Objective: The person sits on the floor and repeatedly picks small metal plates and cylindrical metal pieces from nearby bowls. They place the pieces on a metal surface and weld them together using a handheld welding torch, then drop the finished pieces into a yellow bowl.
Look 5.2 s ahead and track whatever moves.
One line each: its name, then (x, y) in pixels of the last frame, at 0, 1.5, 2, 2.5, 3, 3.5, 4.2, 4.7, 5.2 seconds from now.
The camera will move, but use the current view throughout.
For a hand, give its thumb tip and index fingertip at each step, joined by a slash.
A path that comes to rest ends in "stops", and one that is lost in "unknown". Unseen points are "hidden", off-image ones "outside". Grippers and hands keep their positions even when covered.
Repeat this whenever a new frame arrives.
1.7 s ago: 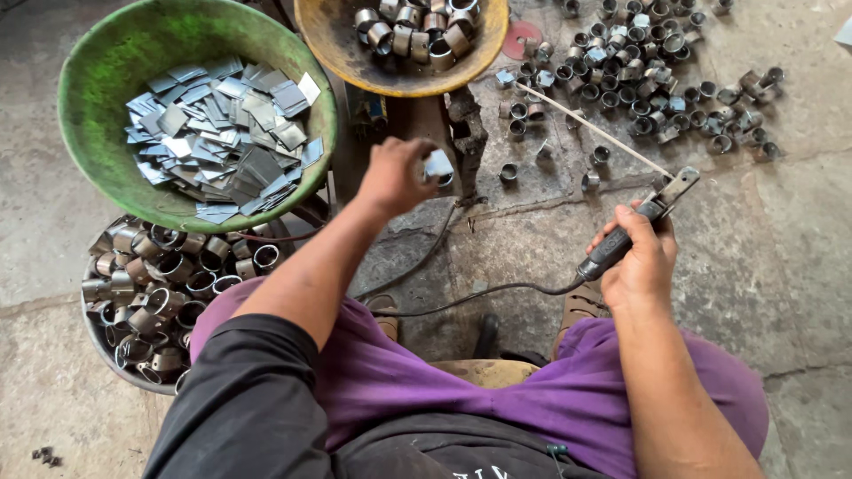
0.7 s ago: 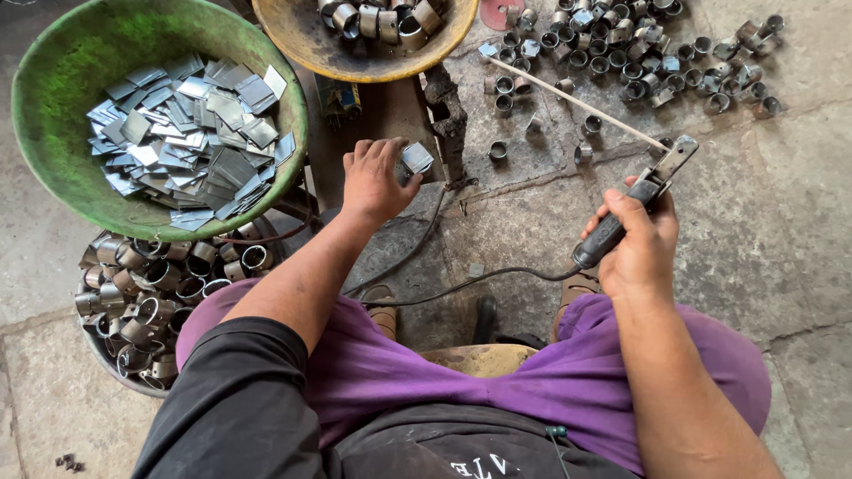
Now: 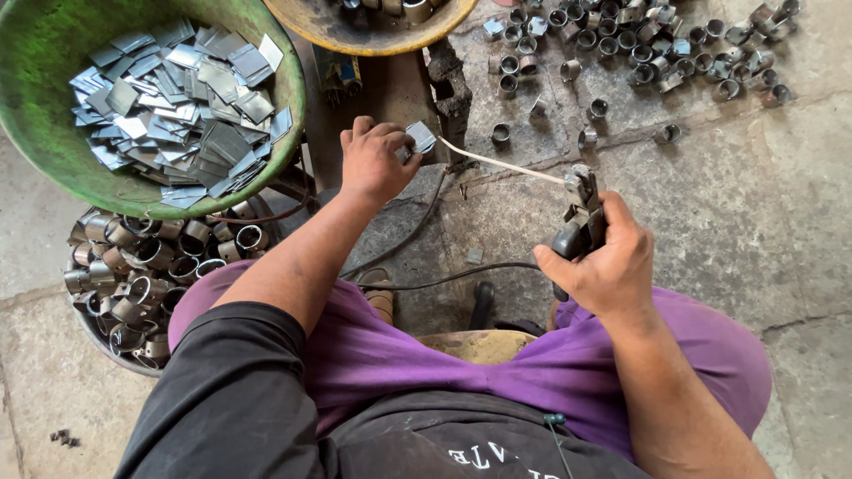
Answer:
welding electrode holder with rod: (578, 226) (585, 218) (551, 221) (544, 219) (543, 222) (644, 208) (670, 214) (684, 208) (684, 206)
small square metal plate: (419, 137) (416, 141) (424, 138) (424, 138) (424, 138) (424, 138) (436, 142) (433, 114) hidden
short metal cylinder: (413, 149) (410, 154) (423, 149) (423, 149) (423, 149) (423, 149) (432, 149) (426, 121) hidden
left hand: (417, 157)/(409, 147) (412, 165)/(407, 149) (378, 101)/(378, 84) (380, 104)/(378, 88) (380, 105)/(377, 89) (410, 140)/(407, 75) (425, 160)/(447, 100) (435, 140)/(441, 82) (473, 15)/outside
right hand: (542, 245)/(578, 214) (542, 234)/(580, 210) (516, 243)/(550, 211) (511, 241)/(539, 216) (511, 243)/(537, 222) (669, 174)/(646, 184) (691, 184)/(681, 188) (707, 180)/(693, 183) (710, 177)/(697, 181)

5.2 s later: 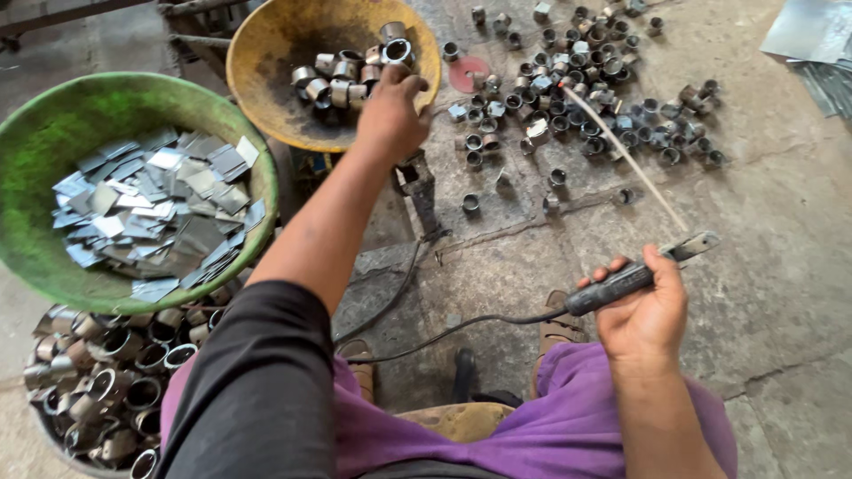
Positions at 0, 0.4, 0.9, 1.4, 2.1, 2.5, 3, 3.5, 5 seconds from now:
welding electrode holder with rod: (636, 277) (627, 272) (630, 274) (598, 271) (572, 272) (567, 276) (572, 286) (577, 290) (571, 297)
short metal cylinder: hidden (401, 68) (395, 76) (393, 234) (380, 262) (380, 262) (380, 262) (380, 262) (384, 250)
small square metal plate: hidden hidden hidden hidden hidden hidden (305, 207) (395, 234) (393, 230)
left hand: (425, 112)/(425, 90) (396, 104)/(396, 95) (386, 109)/(392, 98) (389, 243)/(403, 229) (373, 245)/(378, 227) (236, 231)/(243, 219) (302, 225)/(290, 200) (391, 253)/(386, 224) (390, 252)/(388, 233)
right hand: (654, 250)/(646, 252) (637, 249)/(633, 246) (641, 249)/(637, 246) (600, 245)/(599, 243) (567, 248)/(573, 247) (557, 251)/(567, 247) (555, 271)/(573, 257) (554, 281)/(575, 261) (544, 295)/(567, 269)

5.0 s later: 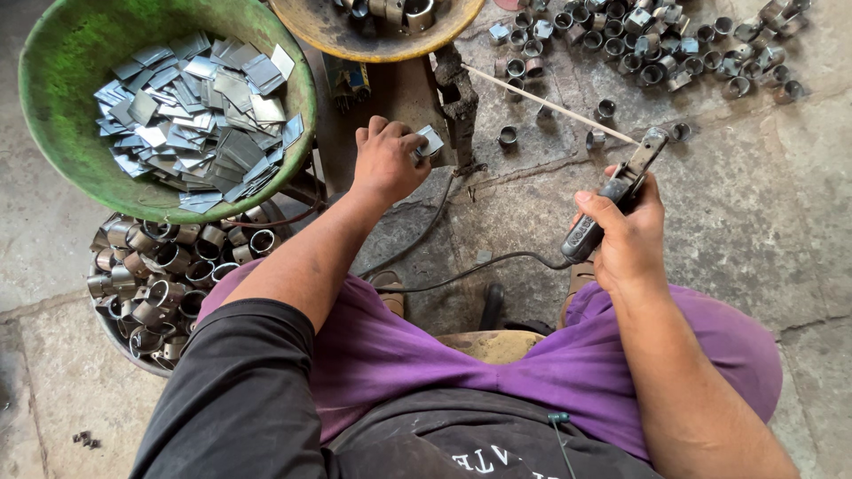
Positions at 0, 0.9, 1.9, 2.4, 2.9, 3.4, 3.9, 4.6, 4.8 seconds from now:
welding electrode holder with rod: (612, 200) (582, 211) (575, 205) (564, 203) (565, 200) (581, 197) (576, 214) (552, 226) (551, 225)
left hand: (422, 164)/(421, 144) (421, 160)/(418, 145) (418, 154)/(415, 147) (422, 165)/(416, 149) (425, 165)/(405, 158) (413, 160)/(413, 152) (397, 135)/(401, 109) (368, 112)/(370, 89) (367, 111)/(371, 90)
right hand: (584, 196)/(611, 171) (538, 227)/(579, 204) (532, 215)/(572, 202) (527, 214)/(563, 197) (531, 211)/(564, 204) (541, 204)/(575, 188) (532, 221)/(574, 203) (513, 241)/(548, 214) (511, 239)/(547, 217)

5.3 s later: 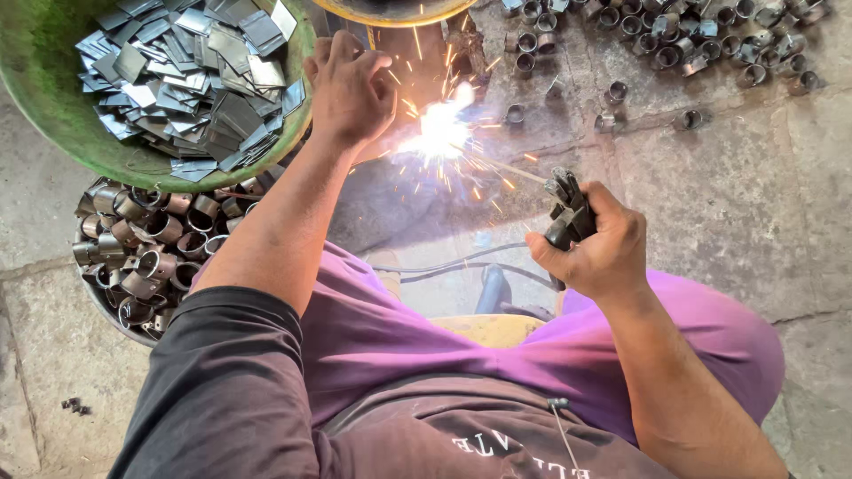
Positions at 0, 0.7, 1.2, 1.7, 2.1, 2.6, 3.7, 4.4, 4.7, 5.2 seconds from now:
welding electrode holder with rod: (570, 220) (617, 199) (606, 197) (602, 198) (647, 197) (658, 203) (731, 212) (761, 210) (758, 213) (738, 206)
short metal cylinder: (435, 132) (435, 132) (435, 132) (435, 132) (435, 132) hidden (536, 153) (662, 93) hidden hidden
small square metal plate: (438, 122) (438, 122) (438, 122) (438, 122) (438, 122) hidden (548, 151) (674, 84) hidden hidden
left hand: (377, 86)/(386, 68) (386, 105)/(388, 68) (392, 93)/(392, 76) (382, 86)/(390, 68) (446, 127)/(405, 70) (457, 135)/(443, 67) (534, 187)/(557, 88) (582, 161)/(587, 39) (480, 29)/(459, 8) (374, 12)/outside
right hand: (526, 236)/(567, 216) (583, 198)/(607, 193) (577, 195)/(594, 188) (570, 195)/(588, 194) (638, 177)/(643, 175) (651, 181)/(654, 179) (769, 180)/(748, 183) (812, 181)/(783, 183) (804, 183)/(780, 184) (775, 176)/(754, 176)

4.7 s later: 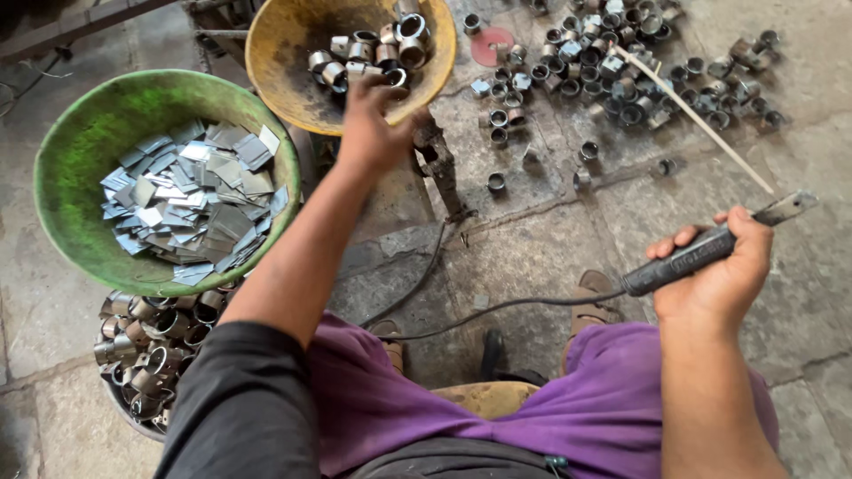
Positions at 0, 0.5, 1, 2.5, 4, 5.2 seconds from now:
welding electrode holder with rod: (710, 247) (689, 243) (680, 241) (616, 256) (612, 271) (551, 292)
short metal cylinder: (321, 63) (312, 63) (335, 61) (414, 216) (403, 216) (404, 213)
left hand: (424, 116)/(405, 100) (341, 108)/(328, 88) (349, 90)/(315, 55) (259, 191)/(245, 170) (409, 226)/(396, 197) (407, 222)/(399, 197)
right hand: (742, 216)/(724, 218) (715, 212)/(698, 213) (704, 207)/(691, 209) (608, 225)/(619, 226) (587, 258)/(604, 248) (508, 303)/(545, 273)

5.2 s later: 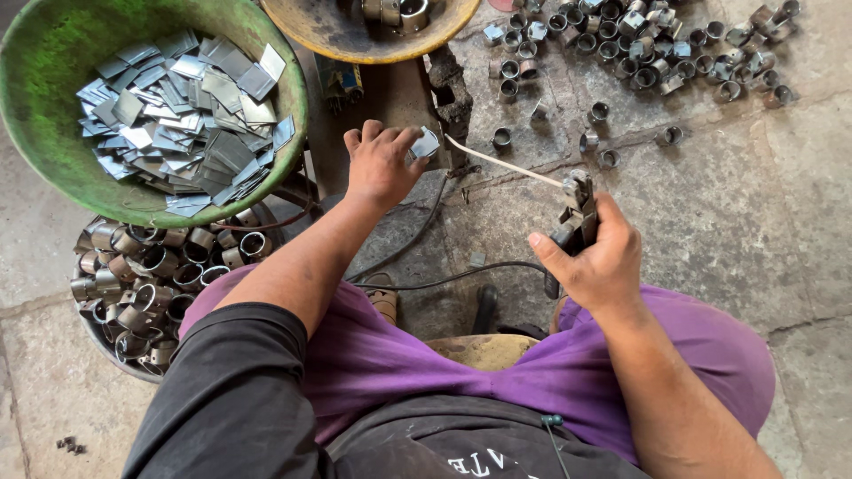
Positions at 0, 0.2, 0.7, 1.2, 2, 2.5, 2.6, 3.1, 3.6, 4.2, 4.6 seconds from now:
welding electrode holder with rod: (572, 229) (565, 230) (561, 231) (558, 231) (556, 229) (555, 229) (556, 229) (564, 222) (547, 193) (578, 204) (527, 199)
left hand: (422, 161)/(417, 135) (423, 159)/(416, 152) stops
right hand: (530, 236)/(567, 212) (524, 238)/(565, 213) (523, 241)/(559, 219) (521, 240)/(557, 221) (520, 238)/(558, 223) (517, 238)/(554, 220) (518, 238)/(556, 219) (525, 227)/(561, 214) (515, 196)/(548, 184) (587, 163)/(585, 184) (504, 215)/(537, 186)

